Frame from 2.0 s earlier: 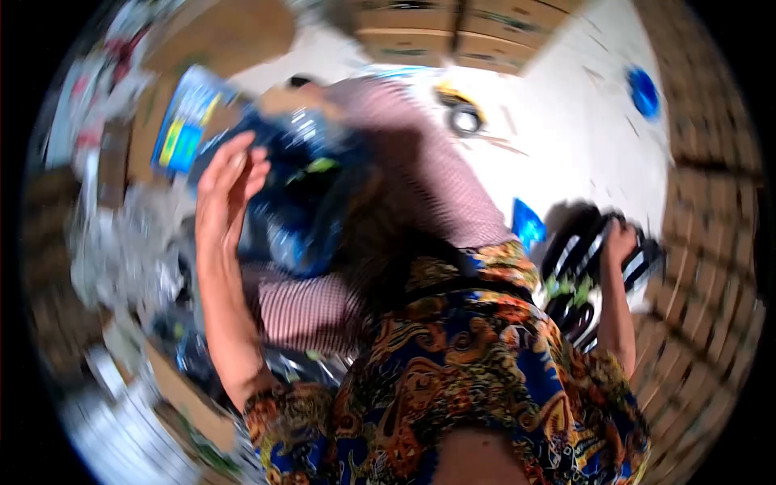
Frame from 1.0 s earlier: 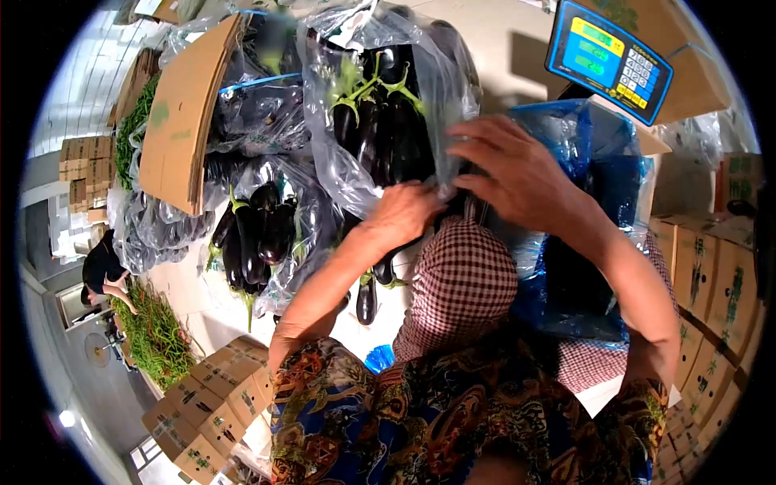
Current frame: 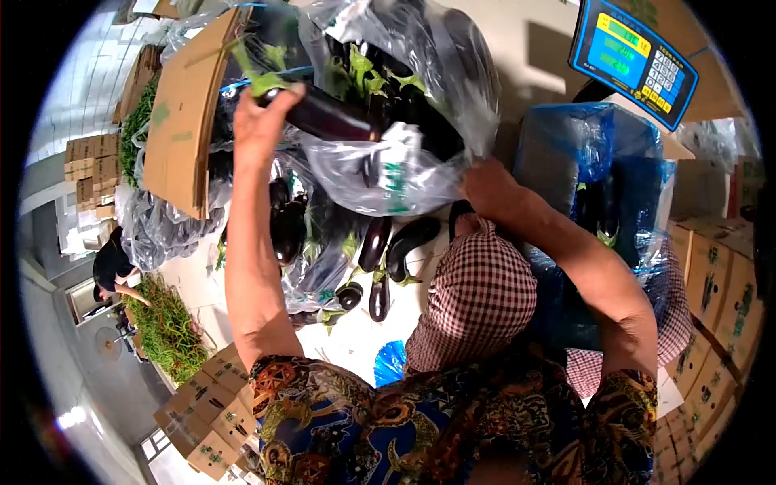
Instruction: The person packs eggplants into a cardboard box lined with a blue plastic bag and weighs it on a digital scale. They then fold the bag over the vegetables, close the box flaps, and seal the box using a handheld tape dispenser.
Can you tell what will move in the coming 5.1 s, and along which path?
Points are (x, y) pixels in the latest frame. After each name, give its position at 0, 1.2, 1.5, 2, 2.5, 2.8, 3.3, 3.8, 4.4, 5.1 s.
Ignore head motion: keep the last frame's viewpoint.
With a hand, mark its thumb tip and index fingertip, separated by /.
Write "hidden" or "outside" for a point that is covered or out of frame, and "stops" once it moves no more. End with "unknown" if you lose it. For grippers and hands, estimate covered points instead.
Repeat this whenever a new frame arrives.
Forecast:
clear plastic bag of eggplants: (398, 109) (399, 95) (399, 95) (399, 95) (399, 95) (399, 95) (399, 95) (409, 118) (402, 131) (413, 139)
reddish purple eggplant: (321, 113) (745, 259) (745, 294) (263, 310) (358, 401) (288, 450) hidden hidden hidden hidden
long curved dark eggplant: hidden hidden hidden hidden hidden hidden hidden (381, 140) (381, 140) (398, 154)
left hand: (299, 88)/(278, 86) (674, 277)/(680, 199) (681, 315)/(713, 251) (541, 340)/(433, 157) (363, 383)/(374, 378) (295, 443)/(297, 442) (318, 320)/(319, 311) (419, 208)/(400, 207) (419, 195)/(417, 188) (400, 134)/(394, 139)
right hand: (478, 197)/(474, 195) (742, 214)/(713, 165) (743, 316)/(732, 214) (722, 280)/(670, 157) (587, 231)/(581, 227) (600, 211)/(598, 206) (584, 248)/(584, 235) (579, 253)/(578, 237) (577, 264)/(574, 241) (579, 267)/(577, 247)

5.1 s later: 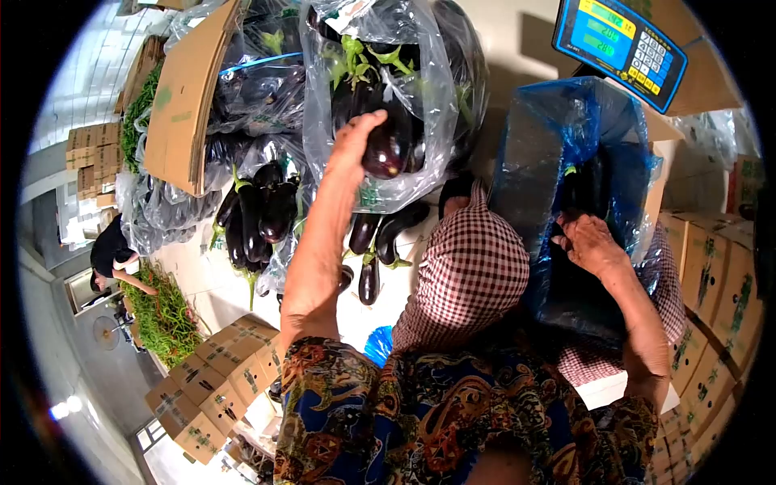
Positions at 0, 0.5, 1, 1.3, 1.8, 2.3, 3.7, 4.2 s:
long curved dark eggplant: (382, 131) (334, 147) (536, 139) (674, 346) (642, 418) (545, 402) (535, 438) hidden
left hand: (384, 111)/(380, 119) (273, 186)/(322, 161) (440, 223)/(472, 79) (611, 317)/(691, 246) (661, 264)/(663, 236) (642, 241)/(639, 216) (603, 182)/(604, 160) (495, 67)/(493, 50)
right hand: (566, 247)/(565, 227) (571, 226)/(569, 206) (609, 244)/(625, 204) (657, 366)/(729, 303) (627, 423)/(638, 410) (545, 398)/(535, 405) (529, 435)/(524, 446) (636, 424)/(643, 417)

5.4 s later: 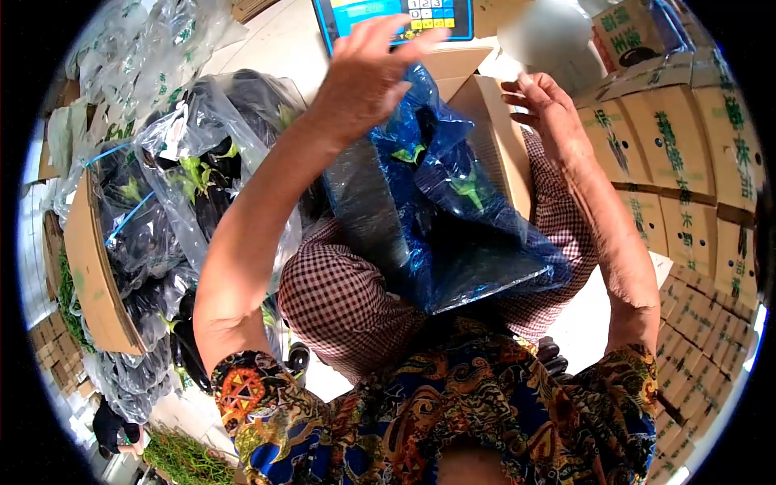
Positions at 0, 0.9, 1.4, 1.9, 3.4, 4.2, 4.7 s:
blue plastic liner bag: (436, 200) (415, 188) (430, 168) (437, 161) (420, 183) (438, 172) (438, 172)
clear plastic bag of eggplants: (218, 164) (218, 164) (218, 164) (218, 164) (218, 164) (218, 164) (209, 183)
glossy dark purple eggplant: hidden hidden hidden hidden hidden (236, 199) (246, 183)
left hand: (409, 78)/(431, 32) (409, 13)/(414, 7) outside outside (464, 159)/(414, 140) (233, 172)/(219, 167) (298, 170)/(298, 152)
right hand: (513, 87)/(511, 94) (451, 222)/(448, 198) (548, 139)/(547, 131) (524, 68)/(519, 78) (514, 71)/(512, 80) (455, 86)/(446, 87) (279, 152)/(272, 133)

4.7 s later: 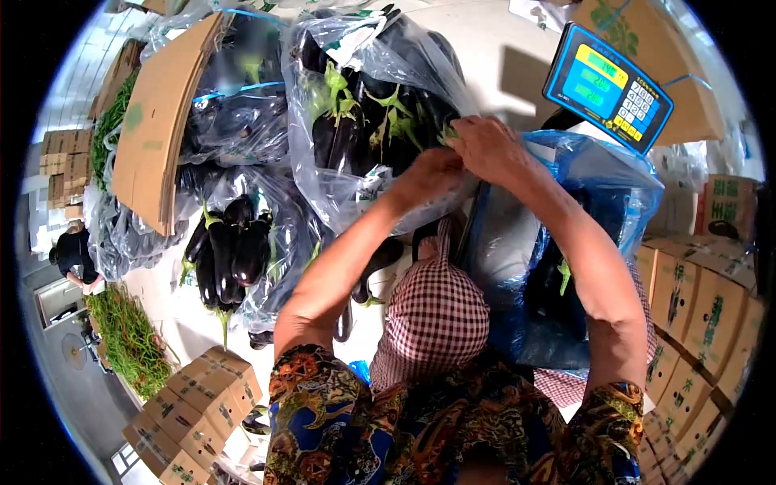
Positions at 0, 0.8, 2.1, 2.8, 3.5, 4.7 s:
clear plastic bag of eggplants: (376, 121) (383, 114) (399, 107) stops
glossy dark purple eggplant: (406, 145) (348, 104) (623, 277) (566, 237) (560, 224) (576, 240)
left hand: (461, 169)/(468, 152) (369, 134)/(355, 95) (576, 214)/(573, 189) (508, 202)/(509, 189) (483, 195)/(488, 185) (380, 221)/(365, 135)
right hand: (461, 143)/(461, 120) (488, 137)/(484, 122) (632, 339)/(634, 286) (525, 275)/(560, 225) (528, 270)/(559, 220) (568, 269)/(548, 248)

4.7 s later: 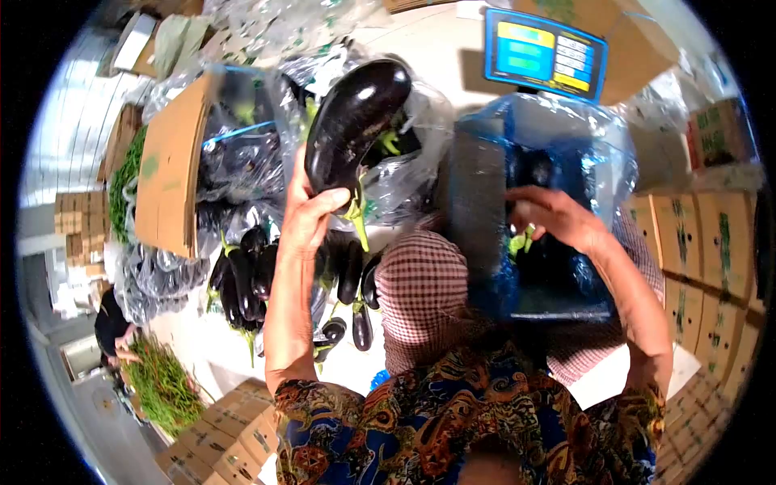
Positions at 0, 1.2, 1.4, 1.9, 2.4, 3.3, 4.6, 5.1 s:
plump dark eggplant: (352, 125) (547, 233) (557, 229) (554, 232) (563, 205) stops
scarred eggplant: hidden hidden hidden hidden hidden (336, 96) (356, 146) (429, 141)
left hand: (345, 191)/(330, 139) (515, 201)/(559, 203) (537, 208)/(568, 213) (558, 231)/(562, 179) (535, 234)/(541, 213) (353, 78)/(332, 60) (315, 172)/(349, 157) (399, 203)/(382, 132)
right hand: (524, 206)/(508, 198) (596, 277)/(587, 262) (603, 283)/(593, 272) (602, 275)/(601, 276) (608, 258)/(611, 243) (541, 243)/(534, 224) (529, 228)/(518, 207) (484, 207)/(479, 141)

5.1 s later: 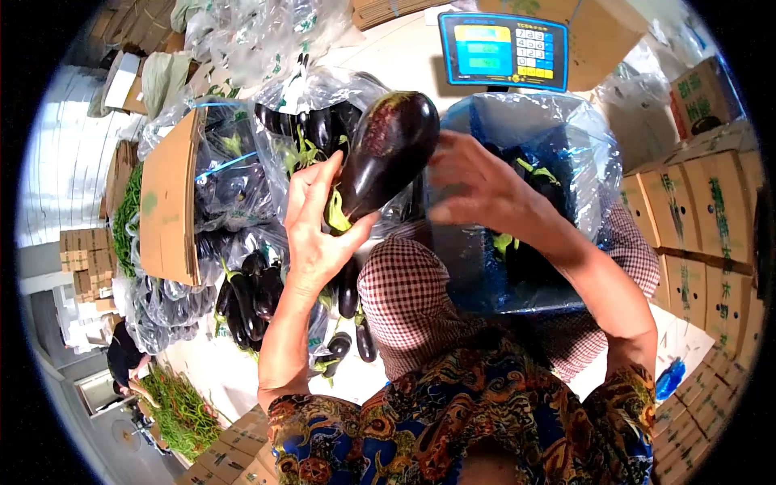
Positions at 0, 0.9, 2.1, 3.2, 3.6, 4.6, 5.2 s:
scarred eggplant: (386, 155) (343, 222) (296, 368) hidden hidden hidden hidden
long glossy black eggplant: hidden hidden hidden (382, 150) (360, 159) (388, 169) (525, 217)
left hand: (366, 217)/(338, 154) (340, 258)/(294, 211) (282, 368)/(282, 367) (383, 138)/(361, 136) (354, 146)/(342, 147) (277, 135)/(306, 107) (522, 146)/(508, 142)
right hand: (439, 211)/(431, 148) (373, 249)/(342, 175) (438, 214)/(429, 206) (490, 213)/(484, 206) (491, 217)/(487, 209) (485, 224)/(453, 157) (540, 282)/(519, 234)

